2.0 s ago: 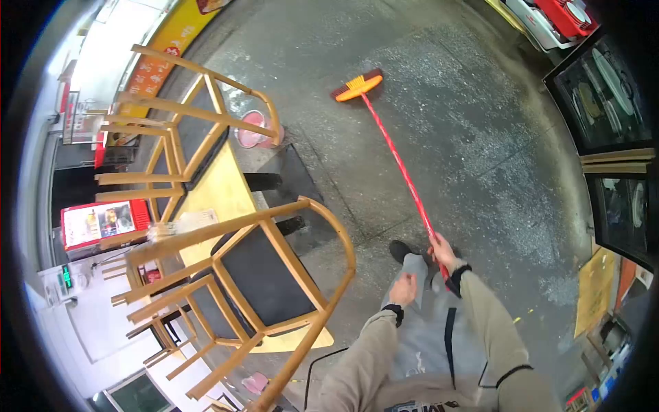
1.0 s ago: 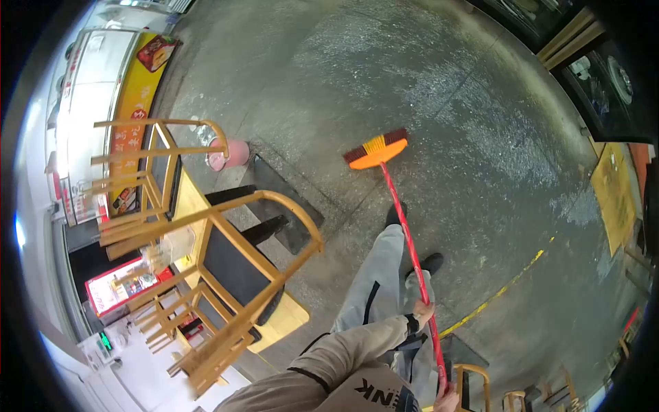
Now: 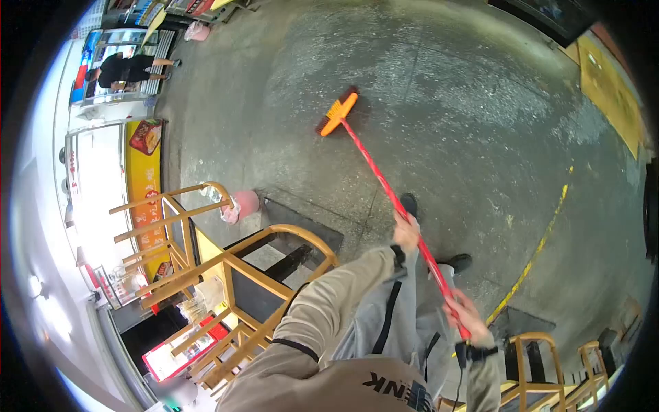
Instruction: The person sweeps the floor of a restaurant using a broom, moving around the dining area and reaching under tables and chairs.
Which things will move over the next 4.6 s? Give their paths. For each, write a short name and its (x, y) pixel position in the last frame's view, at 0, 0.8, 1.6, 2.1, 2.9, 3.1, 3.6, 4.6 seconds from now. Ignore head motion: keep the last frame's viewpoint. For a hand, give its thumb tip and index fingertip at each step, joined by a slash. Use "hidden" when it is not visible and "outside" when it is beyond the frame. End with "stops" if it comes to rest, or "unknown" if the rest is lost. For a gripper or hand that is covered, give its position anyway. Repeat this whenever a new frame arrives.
broom with red handle and orange head: (379, 175) (447, 173) (429, 108) (490, 295) (559, 150) (566, 160) (513, 302) (498, 193)
left hand: (409, 216)/(400, 214) (466, 265)/(457, 263) (454, 160)/(454, 159) (452, 389)/(446, 382) (530, 193)/(528, 182) (540, 199)/(539, 184) (477, 369)/(482, 360) (482, 256)/(479, 248)
right hand: (449, 298)/(447, 294) (464, 348)/(463, 352) (478, 247)/(469, 261) outside (520, 238)/(504, 244) (531, 241)/(513, 247) (448, 392)/(438, 392) (453, 317)/(454, 313)

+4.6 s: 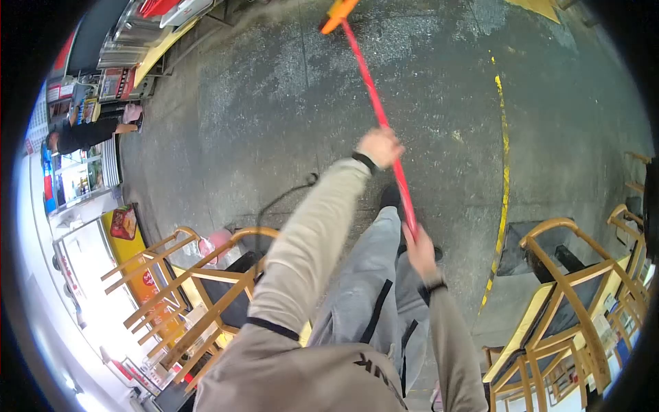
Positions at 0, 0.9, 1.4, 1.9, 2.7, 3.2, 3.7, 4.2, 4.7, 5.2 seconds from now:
broom with red handle and orange head: (369, 82) (449, 293) (437, 257) (294, 199) (427, 317) (434, 300) (419, 286) (443, 334) (436, 368) (407, 355)
left hand: (399, 151)/(394, 147) (452, 380)/(451, 375) (441, 349)/(439, 349) (326, 218)/(325, 214) (444, 378)/(443, 371) (430, 381)/(429, 379) (403, 304)/(418, 299) (434, 370)/(446, 366) outside/(419, 409) (423, 364)/(419, 359)
right hand: (407, 229)/(411, 228) (447, 410)/(450, 411) (429, 405)/(434, 410) (346, 270)/(355, 276) (442, 408)/(444, 408) (424, 406)/(425, 407) (407, 339)/(405, 339) (439, 386)/(440, 386) outside (430, 392)/(433, 390)

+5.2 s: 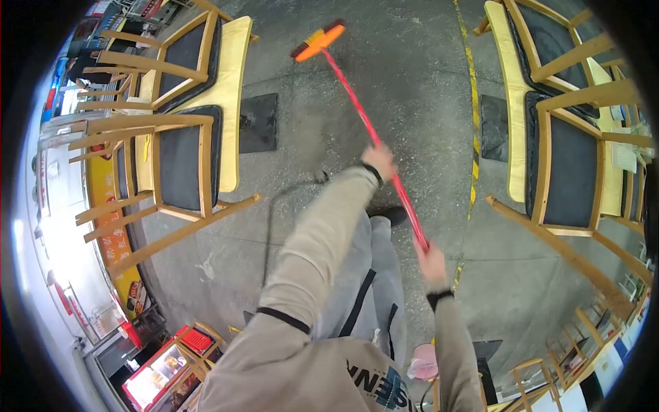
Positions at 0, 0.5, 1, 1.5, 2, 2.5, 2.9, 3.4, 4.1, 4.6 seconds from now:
broom with red handle and orange head: (360, 110) (334, 186) (369, 294) (417, 220) (407, 179) (353, 260) (339, 313) (328, 316) (298, 267) (341, 293)
left hand: (394, 167)/(386, 159) (365, 247)/(367, 238) (397, 397)/(389, 390) (431, 311)/(428, 309) (403, 252)/(404, 251) (339, 328)/(342, 325) (326, 393)/(325, 392) outside/(345, 411) (330, 338)/(332, 336) (393, 342)/(387, 338)
right hand: (417, 241)/(422, 248) (386, 289)/(390, 293) outside (438, 340)/(433, 350) (406, 252)/(399, 263) (367, 316)/(373, 322) (345, 324)/(351, 327) (335, 343)/(336, 346) (370, 321)/(377, 323) (412, 402)/(420, 399)

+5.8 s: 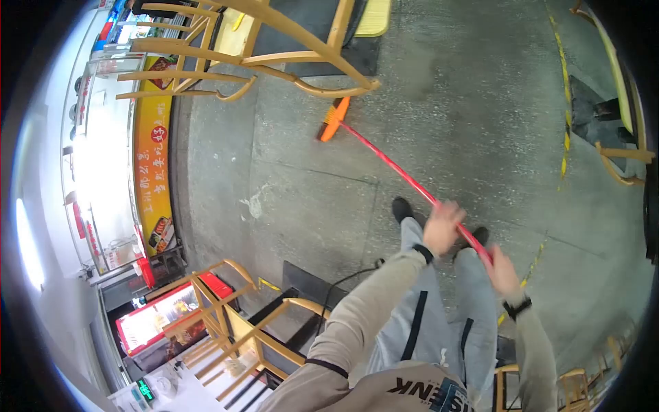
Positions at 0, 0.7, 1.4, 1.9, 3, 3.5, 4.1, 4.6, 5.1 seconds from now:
broom with red handle and orange head: (393, 166) (417, 198) (287, 180) (434, 214) (271, 213) (340, 241) (469, 280) (294, 252) (321, 270)
left hand: (456, 229)/(463, 212) (471, 274)/(469, 273) (321, 215)/(313, 193) (485, 278)/(497, 260) (295, 224)/(285, 211) (393, 275)/(389, 258) (520, 377)/(513, 370) (335, 262)/(336, 262) (373, 281)/(369, 277)
right hand: (484, 255)/(490, 255) (497, 342)/(503, 345) (342, 225)/(352, 227) (534, 301)/(535, 306) (308, 244)/(318, 247) (444, 295)/(452, 292) outside (355, 294)/(367, 295) (401, 299)/(414, 300)

